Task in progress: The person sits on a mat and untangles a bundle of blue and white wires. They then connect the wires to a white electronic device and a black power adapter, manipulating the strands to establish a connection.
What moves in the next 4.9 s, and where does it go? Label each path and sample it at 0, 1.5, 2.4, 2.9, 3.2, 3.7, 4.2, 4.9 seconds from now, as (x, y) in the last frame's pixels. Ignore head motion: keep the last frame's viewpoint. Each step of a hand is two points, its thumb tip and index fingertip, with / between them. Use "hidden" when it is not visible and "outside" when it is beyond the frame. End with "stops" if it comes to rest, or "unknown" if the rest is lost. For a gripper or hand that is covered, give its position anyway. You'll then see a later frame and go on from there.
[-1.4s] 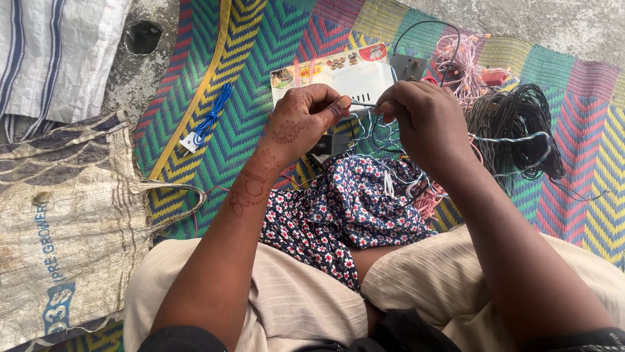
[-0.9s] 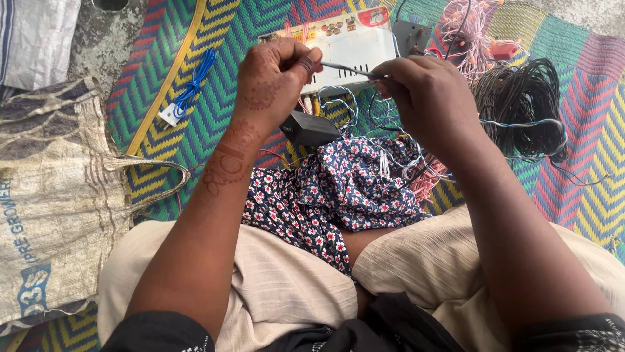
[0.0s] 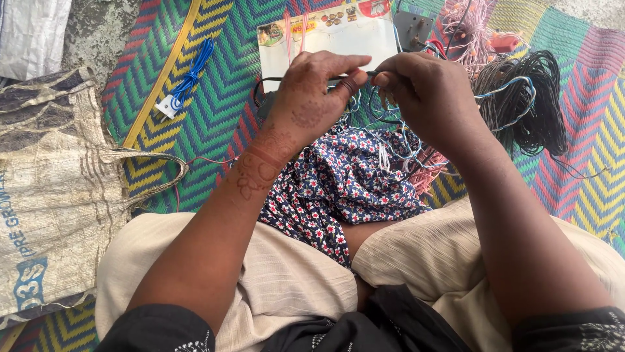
blue and white twisted wire: (376, 98) (371, 73) (370, 67) (376, 72) (373, 77) (370, 50) (350, 69) (375, 67)
thin black cable: (260, 84) (256, 84) (249, 79) (245, 75) (246, 70) (244, 74) (247, 72) (251, 70)
left hand: (362, 81)/(366, 61) (360, 75)/(362, 66) (345, 66)/(352, 58) (360, 78)/(360, 68) (360, 74)/(367, 68) (331, 43)/(335, 42) (315, 31)/(317, 28) (359, 69)/(361, 64)
right hand: (379, 78)/(383, 72) (384, 78)/(387, 73) (390, 73)/(388, 65) (406, 69)/(400, 76) (381, 79)/(385, 73) (402, 54)/(405, 55) (377, 88)/(381, 86) (384, 73)/(393, 65)

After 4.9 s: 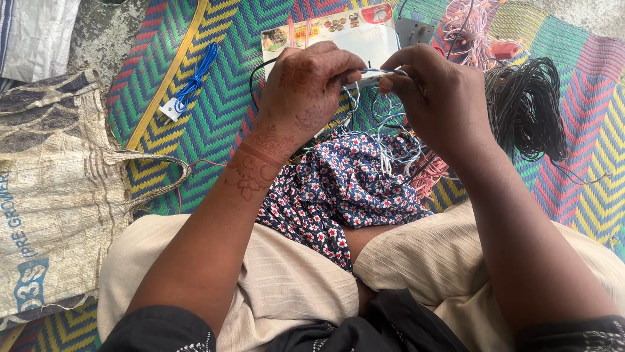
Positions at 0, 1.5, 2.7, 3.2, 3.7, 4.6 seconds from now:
blue and white twisted wire: (375, 72) (355, 87) (376, 87) (361, 76) (363, 75) (341, 62)
thin black cable: (254, 74) (242, 89) (239, 83) (215, 121) (226, 124) (226, 124)
left hand: (359, 74)/(361, 69) (328, 61)/(336, 61) (366, 88)/(366, 85) (329, 57)/(336, 58) (333, 52)/(342, 53) (280, 18)/(284, 20)
right hand: (384, 78)/(393, 70) (381, 100)/(371, 102) (385, 87)/(382, 87) (385, 90)/(380, 93) (383, 93)/(377, 103) (383, 92)/(378, 100)

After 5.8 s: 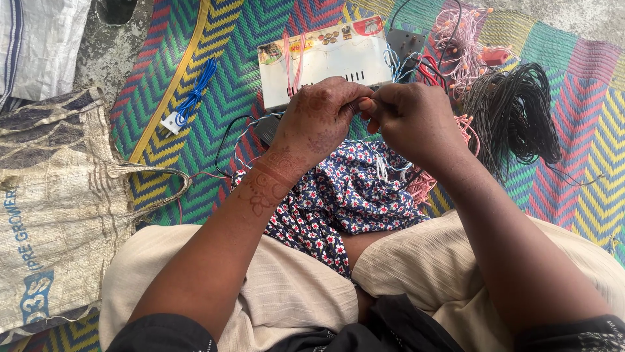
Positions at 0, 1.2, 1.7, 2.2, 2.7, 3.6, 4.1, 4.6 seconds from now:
blue and white twisted wire: (369, 102) (343, 70) (339, 62) (348, 59) (348, 66) (369, 93) (367, 107) (359, 84)
left hand: (362, 103)/(369, 94) (288, 46)/(292, 45) (256, 37)/(263, 33) (262, 39)/(271, 42) (266, 50)/(275, 51) (355, 97)/(357, 95) (361, 94)/(366, 91) (328, 75)/(336, 72)
right hand: (365, 105)/(369, 111) (391, 90)/(388, 94) (412, 81)/(404, 86) (423, 68)/(416, 79) (423, 73)/(416, 83) (392, 87)/(392, 96) (376, 97)/(375, 100) (378, 98)/(375, 95)

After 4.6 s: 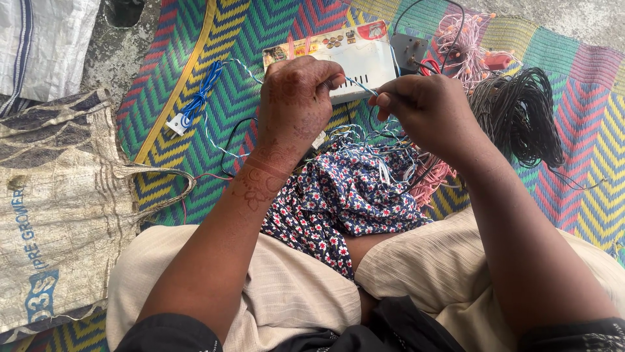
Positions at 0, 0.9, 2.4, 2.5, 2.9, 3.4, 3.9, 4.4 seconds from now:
blue and white twisted wire: (361, 87) (351, 76) (335, 90) (335, 90) (335, 91) (342, 78) (357, 75) (355, 78)
left hand: (331, 78)/(340, 76) (303, 56)/(300, 47) (271, 45)/(277, 50) (270, 44)/(276, 51) (269, 43)/(276, 50) (281, 44)/(278, 37) (314, 59)/(314, 20) (328, 72)/(314, 54)
right hand: (380, 101)/(378, 98) (402, 94)/(404, 93) (379, 113)/(377, 121) (377, 114)/(376, 121) (378, 118)/(375, 125) (380, 108)/(382, 111) (381, 105)/(383, 107) (385, 101)/(389, 100)

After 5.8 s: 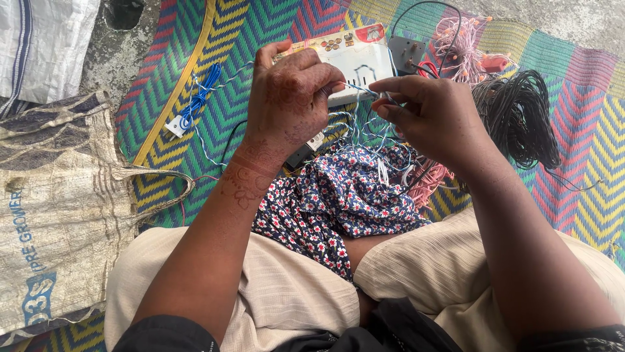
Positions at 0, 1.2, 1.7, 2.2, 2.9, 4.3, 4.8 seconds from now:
blue and white twisted wire: (359, 89) (368, 83) (370, 96) (368, 89) (342, 102) (334, 106) (336, 102)
left hand: (335, 83)/(338, 85) (326, 89)/(327, 90) (342, 118)/(343, 119) (333, 94)/(333, 93) (304, 68)/(313, 67) (294, 60)/(306, 43) (298, 55)/(308, 50)
right hand: (377, 112)/(377, 91) (410, 69)/(405, 73) (416, 62)/(408, 71) (408, 70)/(404, 78) (370, 121)/(361, 131) (350, 136)/(337, 147) (353, 129)/(363, 156)

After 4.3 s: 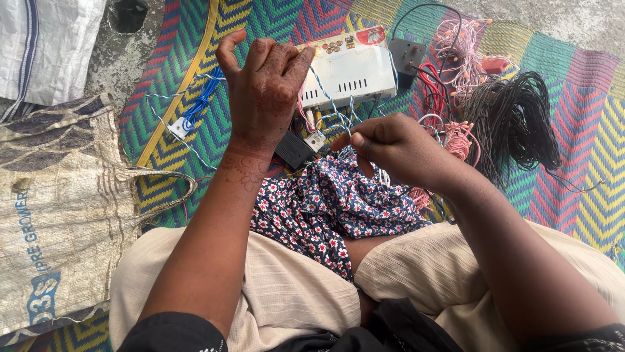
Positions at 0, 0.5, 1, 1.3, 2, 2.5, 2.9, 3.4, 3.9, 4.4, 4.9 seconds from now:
blue and white twisted wire: (334, 108) (337, 104) (345, 93) (352, 81) (355, 88) (361, 100) (359, 115) (358, 112) (352, 101) (338, 82) (328, 75)
left hand: (295, 62)/(307, 46) (299, 57)/(309, 53) (310, 72)/(314, 67) (324, 82)/(324, 82) (340, 93)/(346, 64) (358, 102)/(366, 87) (361, 111)/(367, 100) (352, 108)/(350, 103) (327, 81)/(329, 86) (282, 47)/(282, 54) (223, 25)/(227, 27)
right hand: (350, 137)/(337, 148) (353, 130)/(363, 157) (361, 113)/(358, 137) (369, 104)/(362, 124) (366, 109)/(360, 128) (366, 112)/(362, 130) (363, 112)/(365, 132) (368, 114)/(367, 126) (365, 119)/(364, 126) (377, 108)/(371, 113) (385, 105)/(376, 120)

